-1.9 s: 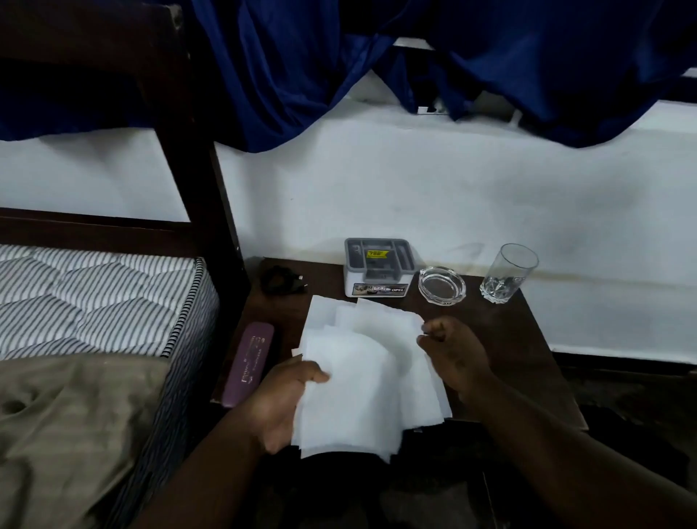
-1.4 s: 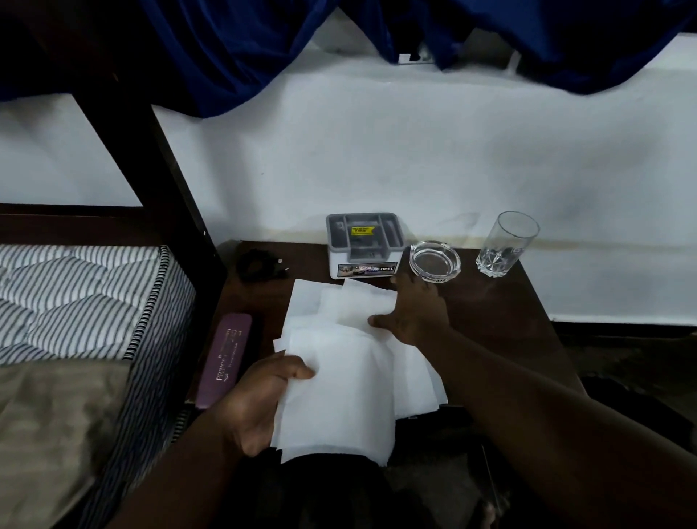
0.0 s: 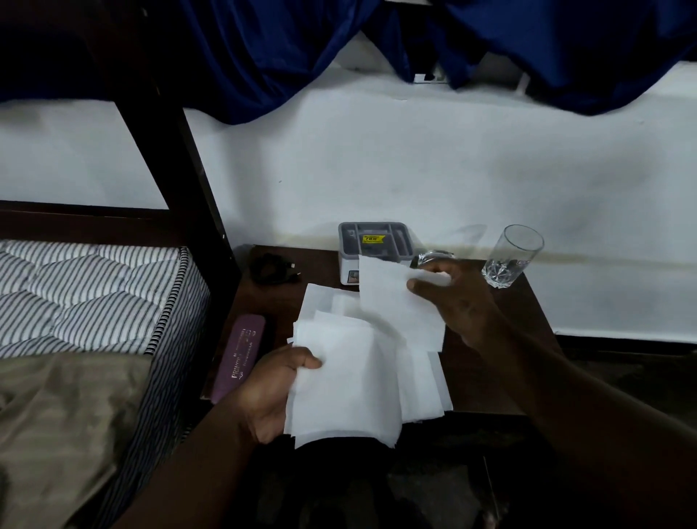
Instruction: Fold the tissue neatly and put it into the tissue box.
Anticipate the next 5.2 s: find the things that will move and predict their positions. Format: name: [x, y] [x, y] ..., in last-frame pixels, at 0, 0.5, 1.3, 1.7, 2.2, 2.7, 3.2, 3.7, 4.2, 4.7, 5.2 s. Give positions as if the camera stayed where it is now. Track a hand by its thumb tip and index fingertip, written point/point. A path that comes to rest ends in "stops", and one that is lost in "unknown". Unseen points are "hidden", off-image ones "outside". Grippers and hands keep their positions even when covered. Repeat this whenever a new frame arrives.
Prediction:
stack of white tissues: [344, 382] [353, 390] [350, 393] [355, 393] [354, 389] [351, 369] [327, 379] [357, 371] [343, 391] [347, 404] [343, 399]
white tissue sheet: hidden hidden [338, 310] [339, 313] [342, 294] [362, 238] [382, 347] [358, 353] hidden hidden hidden
left hand: [316, 370]/[331, 361] [330, 358]/[353, 347] [318, 395]/[338, 376] [324, 391]/[345, 370] [320, 388]/[340, 366] [318, 369]/[336, 345] [310, 332]/[348, 339] [302, 312]/[347, 330] [320, 389]/[335, 367] [326, 397]/[341, 375] [321, 395]/[338, 373]
right hand: [406, 282]/[414, 279] [409, 270]/[401, 259] [390, 306]/[392, 313] [356, 306]/[371, 291] [362, 270]/[372, 272] [399, 202]/[400, 192] [395, 311]/[389, 298] [379, 314]/[381, 311] [434, 339]/[437, 335] [400, 349]/[421, 323] [411, 345]/[422, 319]

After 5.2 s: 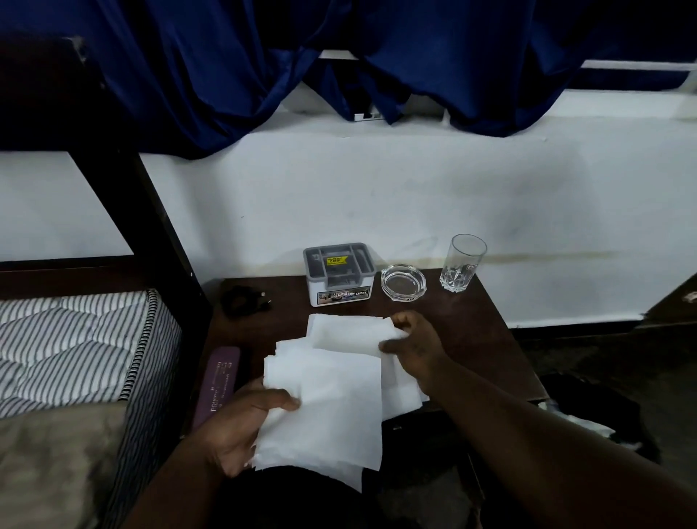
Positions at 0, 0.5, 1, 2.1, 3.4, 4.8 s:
stack of white tissues: [321, 414] [310, 387] [316, 369] [322, 425] [321, 422] [317, 391]
white tissue sheet: [359, 344] [397, 277] [322, 359] hidden hidden hidden
white tissue sheet: hidden hidden hidden [343, 338] [330, 342] [369, 240]
left hand: [299, 414]/[314, 391] [287, 394]/[300, 373] [270, 342]/[302, 346] [295, 422]/[311, 409] [296, 416]/[313, 402] [292, 394]/[303, 373]
right hand: [381, 355]/[389, 329] [412, 248]/[423, 224] [334, 342]/[339, 316] [360, 336]/[371, 310] [347, 344]/[350, 327] [395, 204]/[414, 147]

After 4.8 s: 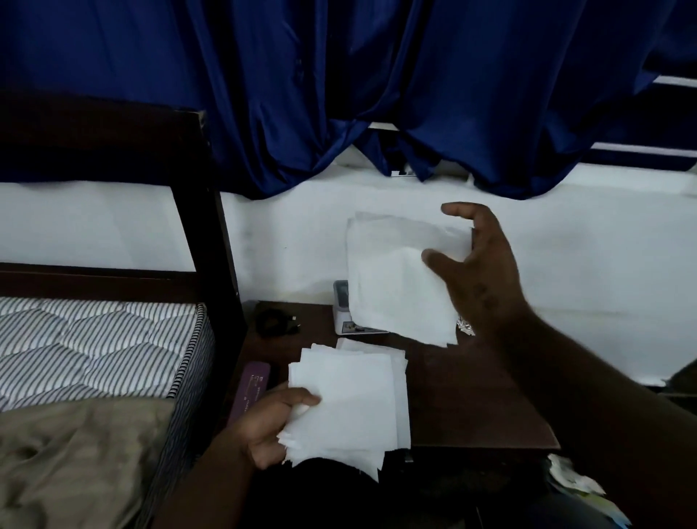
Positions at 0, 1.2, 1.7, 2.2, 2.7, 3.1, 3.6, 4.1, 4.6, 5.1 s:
stack of white tissues: [342, 409] [356, 444] [356, 434] [354, 418] [366, 406] [380, 403] [404, 406] [469, 433] [475, 430] [457, 428]
white tissue sheet: [376, 351] [369, 367] [366, 361] [387, 290] [369, 393] [387, 384] hidden hidden hidden hidden
left hand: [321, 408]/[330, 392] [331, 435]/[347, 416] [331, 427]/[346, 410] [329, 416]/[341, 399] [340, 402]/[357, 384] [353, 403]/[372, 386] [375, 403]/[403, 398] [425, 361]/[448, 382] [450, 441]/[447, 411] [448, 420]/[446, 395]
right hand: [427, 251]/[446, 209] [394, 364]/[402, 341] [382, 362]/[385, 351] [409, 274]/[405, 254] [396, 371]/[392, 349] [406, 371]/[399, 347] [463, 346]/[422, 363] [503, 407]/[468, 399] [520, 430]/[495, 403] [481, 420]/[477, 403]

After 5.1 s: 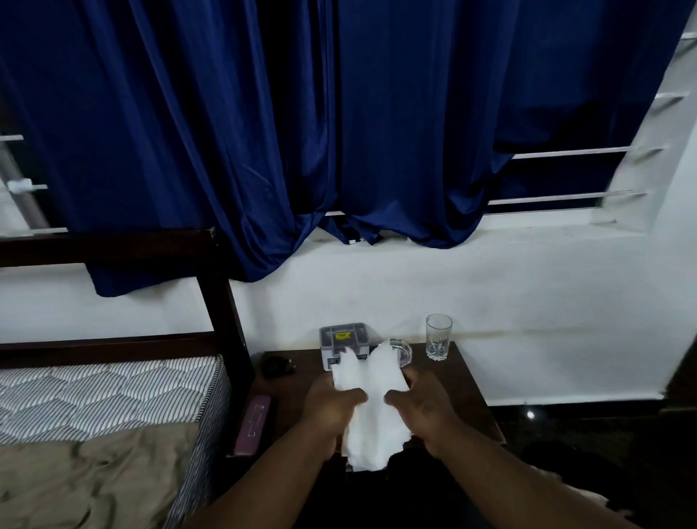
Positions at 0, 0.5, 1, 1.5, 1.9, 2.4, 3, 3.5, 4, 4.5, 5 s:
stack of white tissues: [372, 406] [395, 396] [400, 380] [392, 324] [393, 314] [375, 305] [367, 320] [362, 318] stops
left hand: [364, 400]/[363, 384] [372, 380]/[387, 375] [392, 385]/[381, 377] [386, 351]/[379, 346] [375, 347]/[379, 333] [349, 340]/[355, 312] [357, 347]/[366, 316] [355, 349]/[364, 329] [350, 349]/[351, 324] [355, 345]/[360, 317] [378, 310]/[372, 286]
right hand: [387, 399]/[389, 389] [391, 384]/[386, 377] [402, 378]/[391, 359] [406, 320]/[402, 343] [383, 323]/[381, 326] [370, 307]/[374, 313] [362, 323]/[367, 325] [359, 322]/[366, 328] [350, 323]/[367, 319] [353, 327]/[367, 325] [379, 303]/[395, 292]

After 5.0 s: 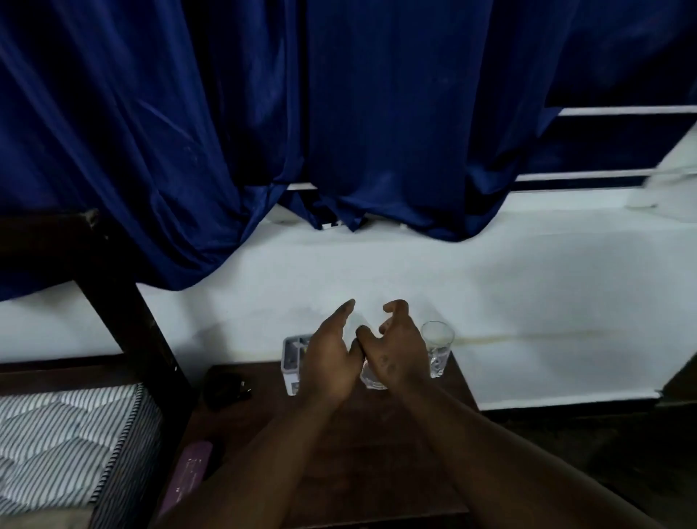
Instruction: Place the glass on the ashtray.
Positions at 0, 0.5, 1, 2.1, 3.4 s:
clear drinking glass: [436, 348] [436, 348] [436, 348] [389, 329] [380, 351]
left hand: [361, 337]/[352, 300] [413, 354]/[408, 321] [426, 361]/[410, 336] [378, 334]/[382, 313] [357, 363]/[364, 340]
right hand: [362, 326]/[385, 308] [449, 332]/[468, 323] [440, 367]/[457, 343] [392, 339]/[402, 317] [389, 366]/[405, 328]

